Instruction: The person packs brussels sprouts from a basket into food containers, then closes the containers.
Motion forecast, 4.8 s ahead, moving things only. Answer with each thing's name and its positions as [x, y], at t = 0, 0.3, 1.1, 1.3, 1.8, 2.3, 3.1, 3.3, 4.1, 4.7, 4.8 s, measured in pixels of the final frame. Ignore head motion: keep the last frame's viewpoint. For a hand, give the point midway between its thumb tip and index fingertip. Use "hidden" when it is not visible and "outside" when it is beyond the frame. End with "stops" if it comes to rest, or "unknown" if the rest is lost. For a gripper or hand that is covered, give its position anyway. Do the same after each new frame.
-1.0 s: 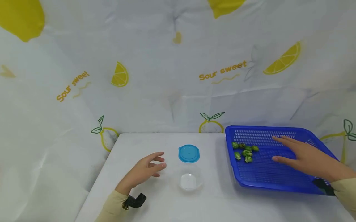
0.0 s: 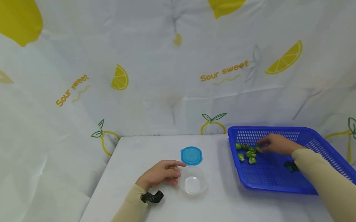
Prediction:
green brussels sprout: [258, 149] [258, 149] [263, 148] [263, 149] [227, 148] [193, 162] [185, 177] [185, 178] [185, 183] stops
right hand: [264, 149] [263, 149] [268, 150] [267, 151] [231, 150] [196, 164] [189, 179] [189, 181] [188, 183] [213, 162] [221, 157]

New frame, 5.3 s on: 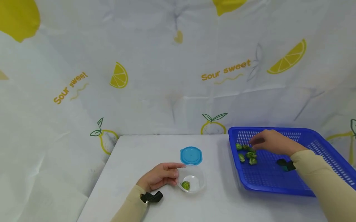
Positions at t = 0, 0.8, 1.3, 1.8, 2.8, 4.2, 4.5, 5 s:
dark green brussels sprout: [252, 150] [252, 150] [251, 149] [252, 149] [239, 146] [186, 172] [186, 173] [185, 175]
right hand: [256, 147] [258, 150] [256, 151] [257, 151] [243, 147] [190, 173] [189, 175] [188, 177]

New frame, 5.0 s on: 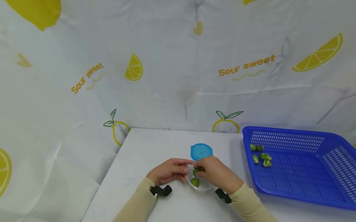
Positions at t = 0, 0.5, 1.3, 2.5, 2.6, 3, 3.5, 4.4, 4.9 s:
dark green brussels sprout: [196, 172] [195, 173] [205, 175] stops
green brussels sprout: [256, 158] [256, 158] [256, 158] [256, 158] [256, 158] [257, 160] [257, 159] [265, 155] [256, 153]
right hand: [199, 174] [199, 174] [230, 158] [258, 157] [258, 158] [258, 160] [258, 161] [268, 157] [259, 156]

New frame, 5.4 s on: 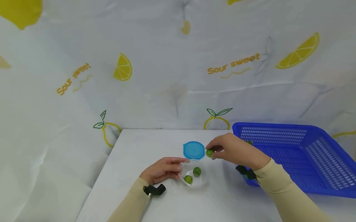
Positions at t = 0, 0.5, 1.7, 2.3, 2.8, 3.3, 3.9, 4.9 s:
green brussels sprout: [210, 153] [195, 171] [199, 181] stops
right hand: [213, 155] [198, 172] [198, 179] [216, 168] [259, 156] [265, 155] [263, 157] [258, 159]

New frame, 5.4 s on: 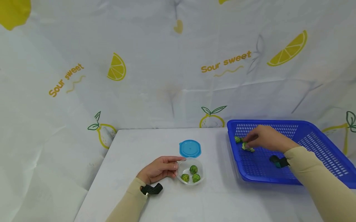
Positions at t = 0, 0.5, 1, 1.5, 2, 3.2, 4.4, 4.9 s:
pale green brussels sprout: [245, 146] [238, 139] [205, 145] [188, 157] [186, 163] [183, 170] stops
right hand: [249, 147] [241, 139] [209, 145] [192, 157] [189, 164] [189, 164] [254, 147] [255, 148]

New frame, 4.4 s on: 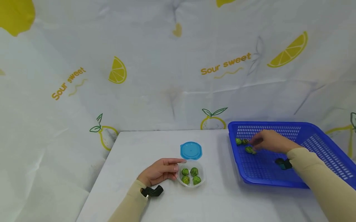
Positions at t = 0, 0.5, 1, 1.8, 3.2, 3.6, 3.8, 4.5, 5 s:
leafy green brussels sprout: [250, 150] [250, 150] [250, 149] [251, 147] [197, 158] [188, 169] [187, 173] [187, 177] [188, 180]
right hand: [256, 149] [257, 150] [256, 151] [256, 148] [202, 160] [193, 169] [192, 174] [191, 179] [192, 178]

